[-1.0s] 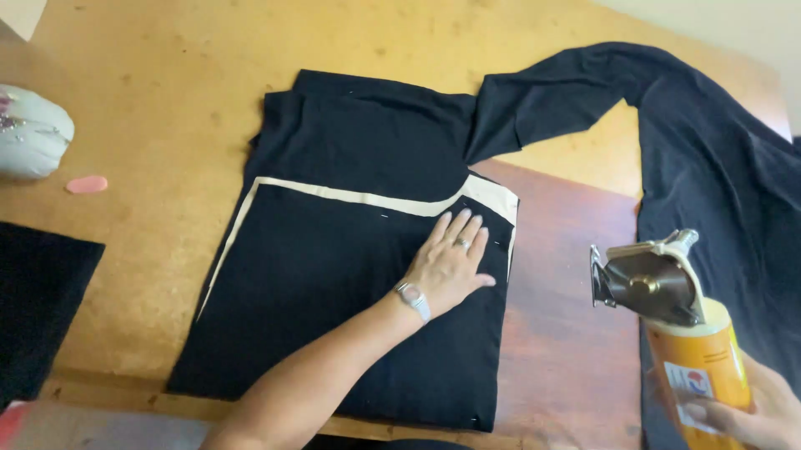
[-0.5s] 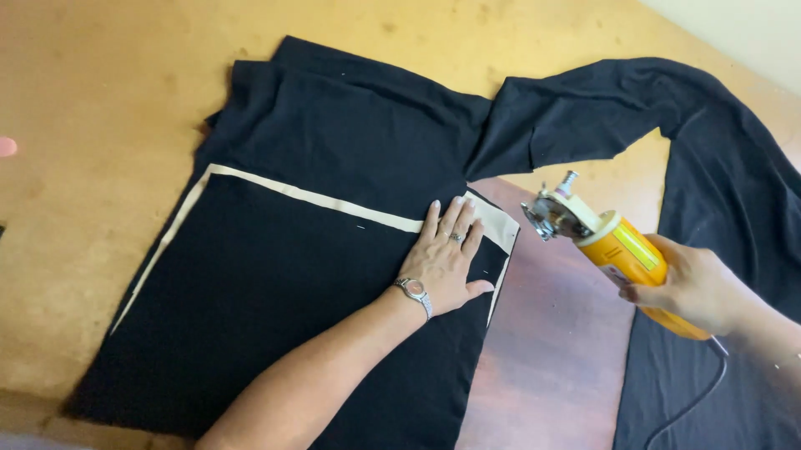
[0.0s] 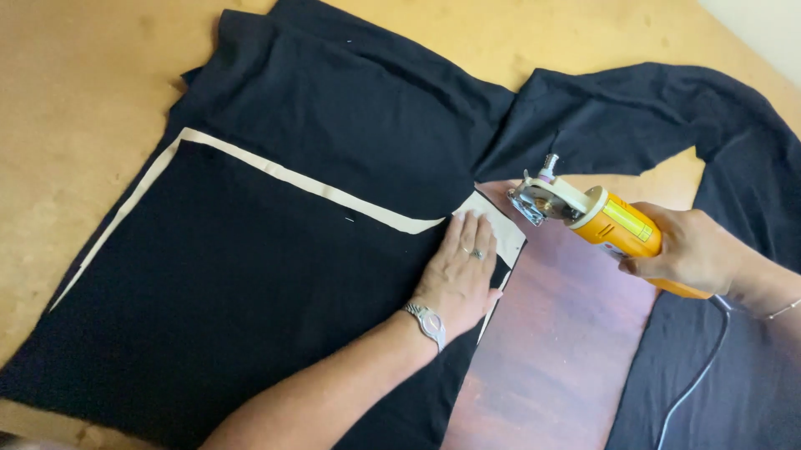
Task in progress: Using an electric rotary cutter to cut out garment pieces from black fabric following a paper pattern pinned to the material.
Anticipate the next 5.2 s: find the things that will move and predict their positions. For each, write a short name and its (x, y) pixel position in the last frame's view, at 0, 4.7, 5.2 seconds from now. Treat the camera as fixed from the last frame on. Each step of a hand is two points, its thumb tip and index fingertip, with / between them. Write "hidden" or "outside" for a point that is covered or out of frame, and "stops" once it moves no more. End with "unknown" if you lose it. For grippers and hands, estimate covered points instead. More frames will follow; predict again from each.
left hand: (501, 293)/(496, 229) (500, 289)/(469, 238) (473, 297)/(451, 229)

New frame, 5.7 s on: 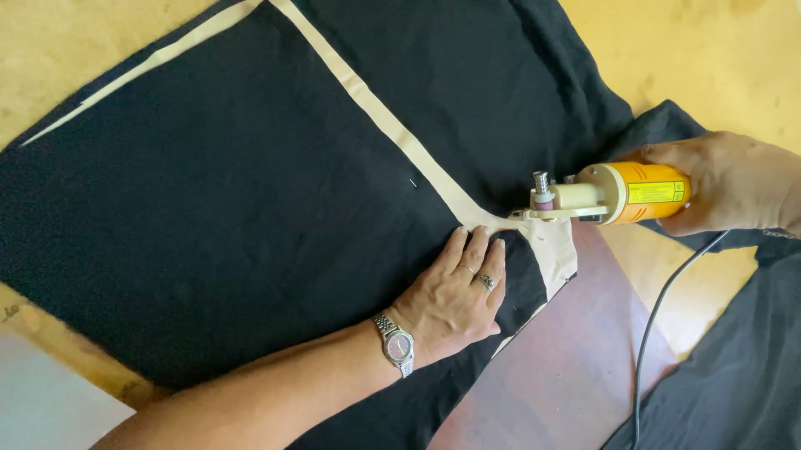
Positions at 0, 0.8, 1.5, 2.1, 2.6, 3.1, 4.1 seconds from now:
yellow electric rotary cutter: (616, 194) (595, 206) (558, 213) (503, 149) (413, 44) (504, 22) outside
black fabric piece with pinned paper pattern: (269, 225) (269, 225) (269, 225) (269, 225) (269, 225) (269, 225) (353, 352)
left hand: (502, 328)/(507, 260) (485, 342)/(506, 269) (478, 348)/(503, 277) (475, 347)/(502, 279) (477, 346)/(496, 280) (477, 343)/(498, 265) outside
right hand: (661, 228)/(622, 168) (635, 253)/(607, 200) (566, 269)/(573, 211) (502, 209)/(519, 159) (412, 117)/(433, 69) (494, 132)/(495, 105) outside

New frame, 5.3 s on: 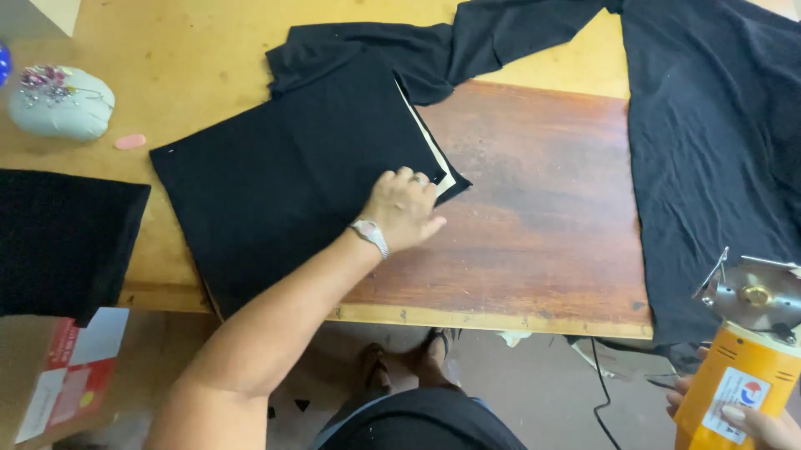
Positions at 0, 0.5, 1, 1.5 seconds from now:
yellow electric rotary cutter: (743, 363) (761, 352) (734, 351) (735, 376)
black fabric piece with pinned paper pattern: (300, 181) (306, 185) (331, 182) (456, 224)
left hand: (439, 217)/(424, 198) (490, 233)/(502, 229) (460, 209)/(462, 222) (492, 287)/(485, 239)
right hand: (722, 392)/(707, 354) (746, 381)/(727, 346) (716, 377)/(695, 343) (727, 403)/(696, 357)

